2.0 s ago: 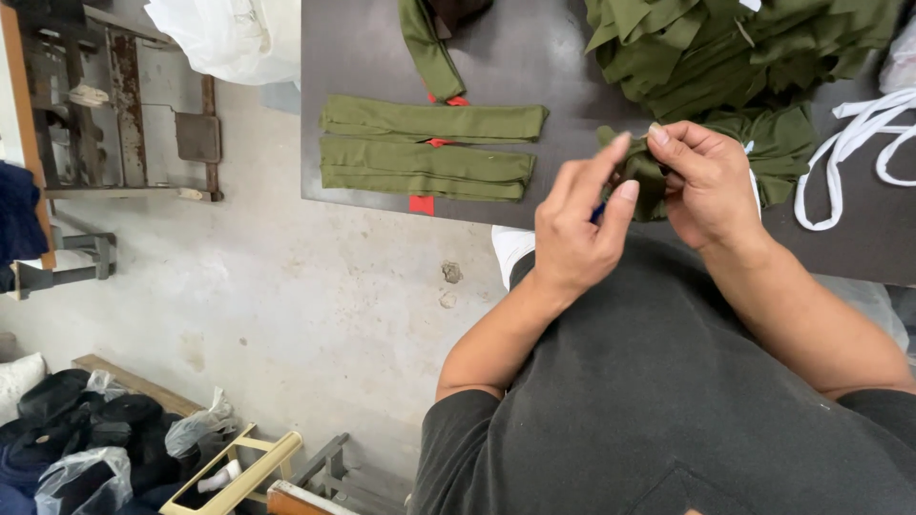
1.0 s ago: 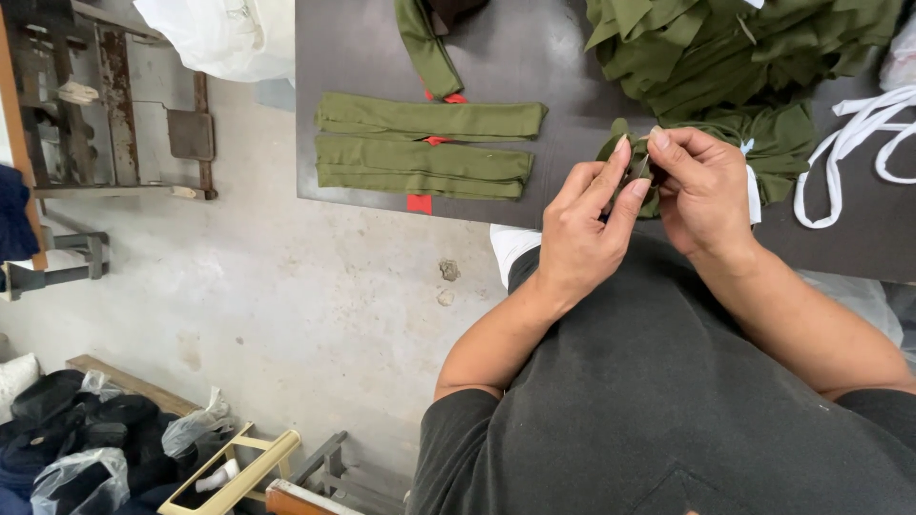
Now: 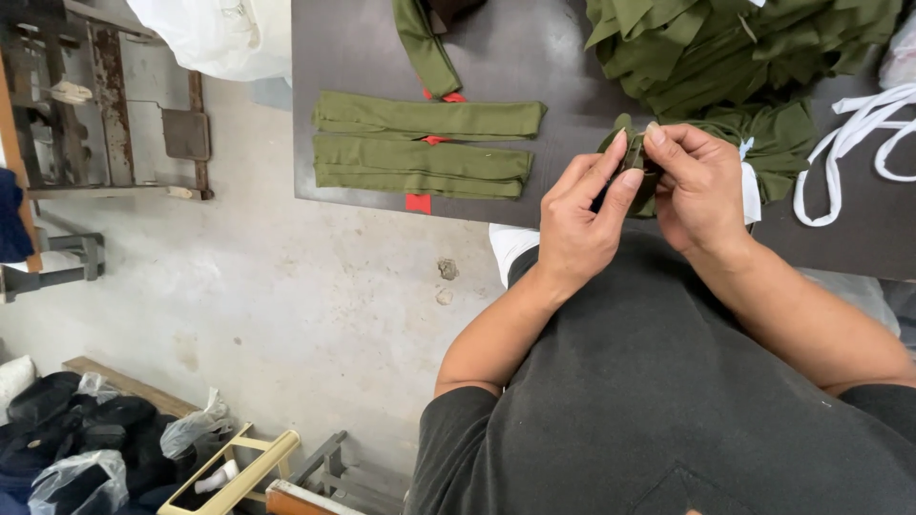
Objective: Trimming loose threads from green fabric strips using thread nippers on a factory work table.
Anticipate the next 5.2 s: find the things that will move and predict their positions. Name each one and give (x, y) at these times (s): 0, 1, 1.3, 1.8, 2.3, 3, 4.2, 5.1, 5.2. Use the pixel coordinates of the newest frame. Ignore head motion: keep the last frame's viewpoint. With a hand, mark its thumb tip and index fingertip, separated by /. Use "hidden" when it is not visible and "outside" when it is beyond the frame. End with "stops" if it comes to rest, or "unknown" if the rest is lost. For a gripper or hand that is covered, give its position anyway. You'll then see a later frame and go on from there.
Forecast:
green fabric strip: (640, 166) (634, 178) (630, 188) (625, 185) (637, 187) (630, 168) (636, 185) (638, 166) (650, 171)
thread nippers: (624, 172) (569, 157) (574, 161) (567, 163) (591, 192) (601, 184) (583, 158) (567, 148) (552, 145)
left hand: (632, 180)/(621, 136) (601, 155)/(608, 155) (606, 162)/(611, 163) (598, 156)/(599, 169) (615, 172)/(615, 164) (610, 167)/(606, 168) (610, 154)/(612, 161) (591, 138)/(591, 112) (572, 135)/(574, 108)
right hand: (651, 130)/(645, 144) (658, 144)/(661, 113) (628, 163)/(626, 157) (633, 161)/(632, 166) (638, 157)/(635, 161) (630, 161)/(627, 169) (657, 115)/(633, 107) (652, 122)/(637, 114) (654, 121)/(648, 113)

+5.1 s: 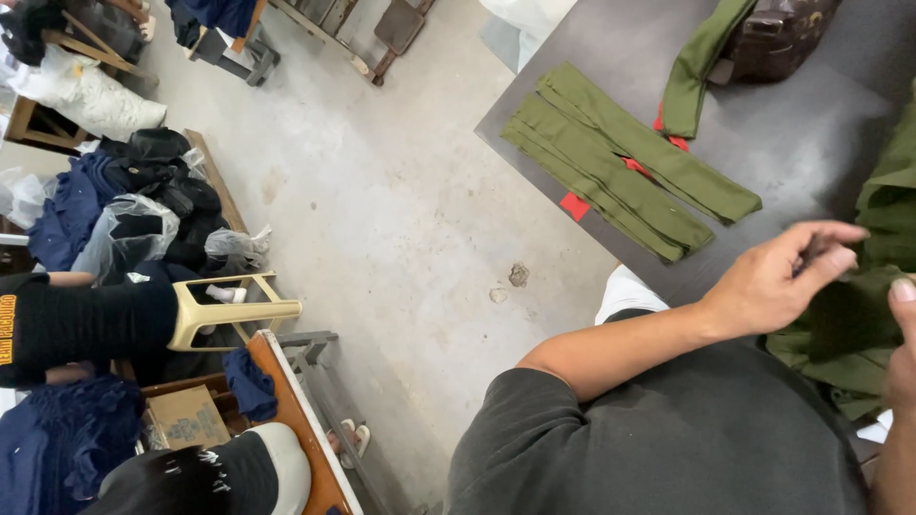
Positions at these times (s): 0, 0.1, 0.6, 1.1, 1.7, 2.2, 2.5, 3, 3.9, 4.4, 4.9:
green fabric strip: (844, 318) (852, 330) (846, 322) (838, 325) (845, 332) (836, 320) (838, 321) (827, 342) (824, 339) (830, 321) (840, 331)
thread nippers: (807, 255) (798, 243) (788, 268) (786, 274) (803, 281) (789, 262) (782, 270) (811, 270) (801, 276) (783, 277) (796, 298)
left hand: (848, 262)/(860, 240) (834, 247)/(848, 226) (842, 274)/(854, 260) (844, 278)/(858, 258) (867, 291)/(870, 282) (837, 262)/(831, 272) (839, 271)/(841, 269) (864, 290)/(838, 277) (855, 293)/(830, 278) (820, 288)/(828, 279) (820, 319)/(829, 321)
right hand: (900, 290)/(885, 273) (900, 291)/(897, 279) (870, 291)/(860, 290) (869, 298)/(852, 292) (865, 299)/(857, 290) (859, 298)/(850, 294) (854, 295)/(853, 288) (855, 281)/(861, 266) (876, 270)/(878, 267) (888, 285)/(886, 288) (874, 321)/(865, 330)

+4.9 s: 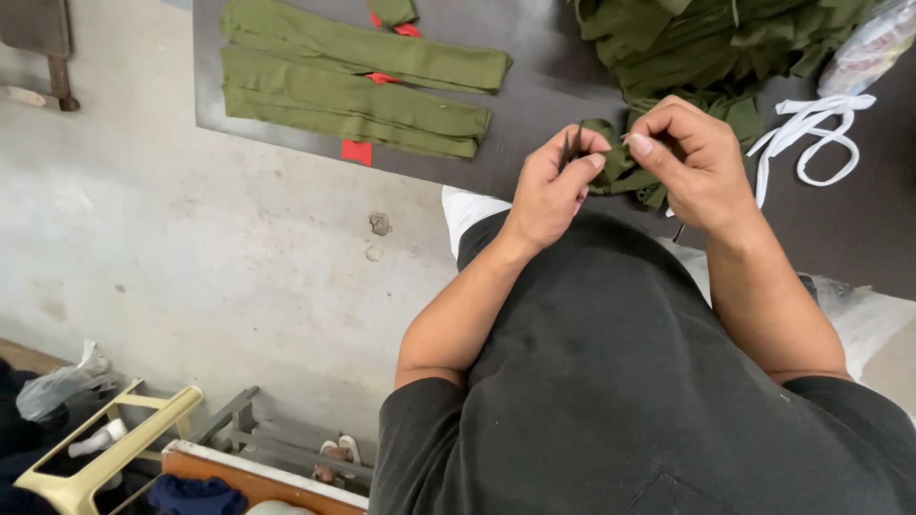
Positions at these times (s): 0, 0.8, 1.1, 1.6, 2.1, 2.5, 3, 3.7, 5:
green fabric strip: (615, 160) (624, 152) (612, 151) (613, 156) (608, 146) (606, 133) (604, 131) (605, 129) (597, 132)
thread nippers: (571, 149) (573, 150) (563, 148) (558, 151) (559, 137) (562, 167) (571, 162) (587, 161) (595, 184)
left hand: (597, 159)/(604, 155) (611, 151)/(608, 157) (602, 147)/(600, 155) (607, 138)/(598, 125) (597, 135)/(598, 141) (597, 147)/(601, 135) (599, 149)/(606, 144) (590, 150)/(597, 142) (590, 168)/(591, 166)
right hand: (633, 138)/(632, 149) (644, 133)/(649, 146) (628, 153)/(629, 147) (623, 139)/(616, 128) (622, 150)/(620, 144) (621, 146)/(620, 140) (621, 145)/(615, 148) (620, 143)/(613, 153) (611, 155)/(606, 165)

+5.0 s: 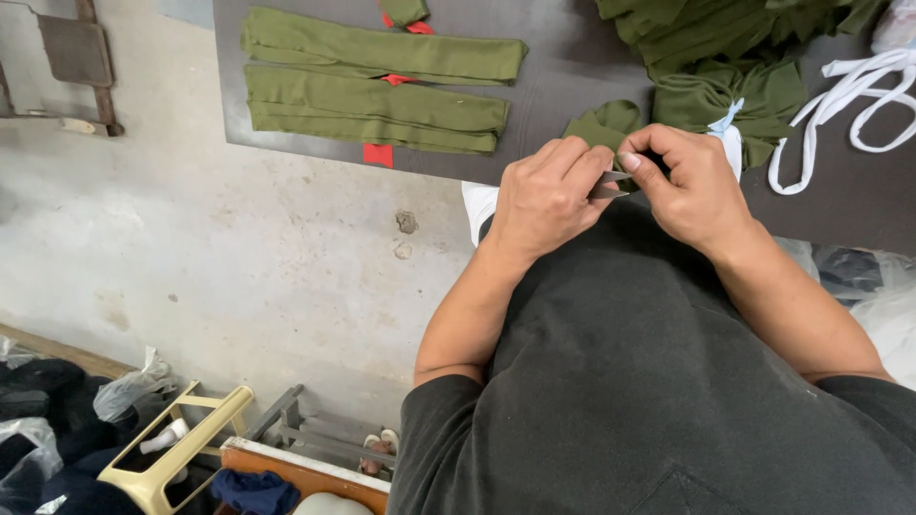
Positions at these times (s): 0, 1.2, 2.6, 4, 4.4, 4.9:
green fabric strip: (610, 129) (627, 135) (630, 148) (636, 158) stops
thread nippers: (608, 183) (567, 125) (569, 119) (587, 122) (598, 115) (602, 111)
left hand: (603, 168)/(604, 165) (593, 118)/(599, 108) (606, 113)/(607, 105) (607, 118)/(606, 130) (611, 115)/(611, 107) (610, 117)/(609, 105)
right hand: (625, 151)/(621, 162) (649, 73)/(644, 73) (646, 74)/(661, 77) (642, 88)/(643, 90) (635, 88)/(644, 90) (631, 83)/(645, 89)

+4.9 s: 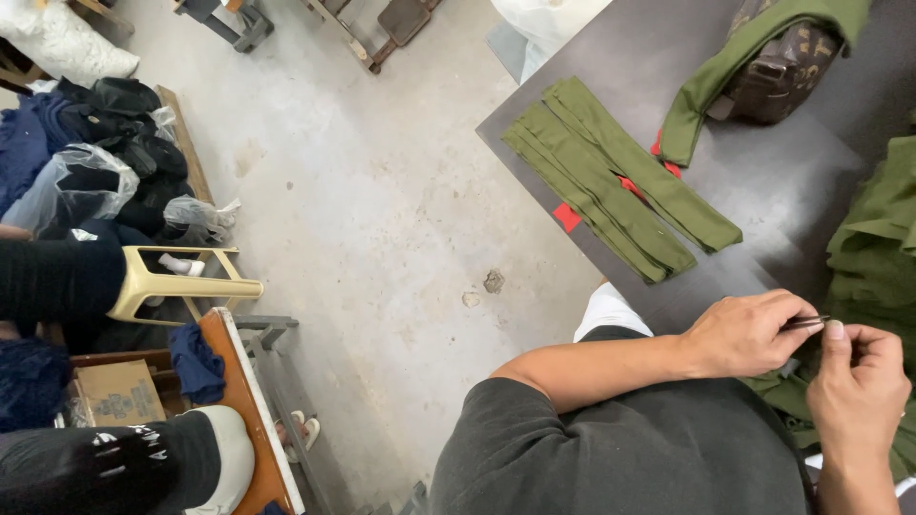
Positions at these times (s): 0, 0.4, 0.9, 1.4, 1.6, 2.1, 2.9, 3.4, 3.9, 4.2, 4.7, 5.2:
green fabric strip: (792, 378) (788, 380) (792, 382) (793, 380) (794, 380) (790, 380) (790, 377) (792, 377) (794, 381) (795, 381) (791, 379) (813, 388)
thread nippers: (801, 323) (805, 326) (804, 324) (803, 323) (805, 322) (798, 314) (785, 312) (792, 312) (795, 318) (798, 318) (801, 323) (818, 329)
left hand: (809, 331)/(808, 325) (804, 336)/(803, 320) (808, 333)/(805, 321) (809, 330)/(807, 322) (808, 330)/(810, 321) (812, 320)/(800, 325) (813, 324)/(792, 340) (818, 323)/(796, 336) (818, 321)/(799, 335) (817, 324)/(805, 324) (811, 329)/(806, 317) (846, 335)/(828, 344)
right hand: (837, 325)/(841, 338) (835, 327)/(849, 338) (834, 326)/(835, 339) (835, 318)/(832, 331) (830, 320)/(832, 331) (827, 323)/(826, 333) (827, 330)/(818, 340) (829, 326)/(822, 337) (829, 323)/(831, 334) (832, 322)/(833, 331) (829, 324)/(827, 331) (856, 340)/(855, 347)

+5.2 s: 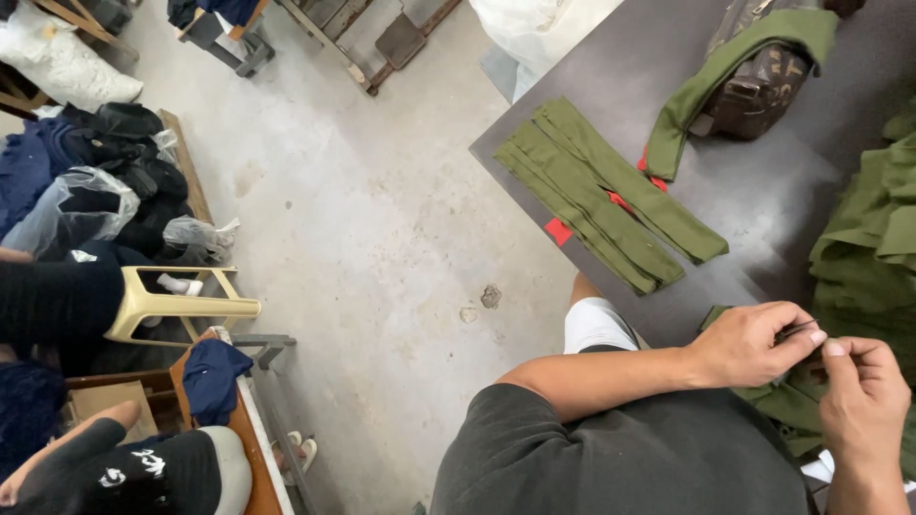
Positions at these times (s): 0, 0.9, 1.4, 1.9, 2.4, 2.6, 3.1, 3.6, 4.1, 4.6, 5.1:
green fabric strip: (794, 389) (813, 392) (794, 328) (785, 325) (807, 399) (806, 397) stops
thread nippers: (794, 330) (839, 348) (823, 373) (828, 365) (812, 339) (809, 338) (806, 332) (810, 332) (807, 330) stops
left hand: (819, 336)/(805, 345) (851, 338)/(872, 313) (857, 387)/(888, 341) (849, 386)/(872, 335) (843, 359)/(831, 350) (837, 351)/(826, 349) (834, 343)/(822, 344) (831, 344)/(818, 334) (828, 341)/(811, 338) stops
right hand: (835, 342)/(834, 349) (868, 352)/(863, 347) (861, 356)/(868, 331) (884, 346)/(846, 333) (864, 359)/(856, 355) (861, 356)/(852, 354) (840, 350)/(848, 354) (845, 347)/(845, 350) (844, 346)/(843, 345) (847, 349)/(846, 350) (843, 346)/(838, 350)

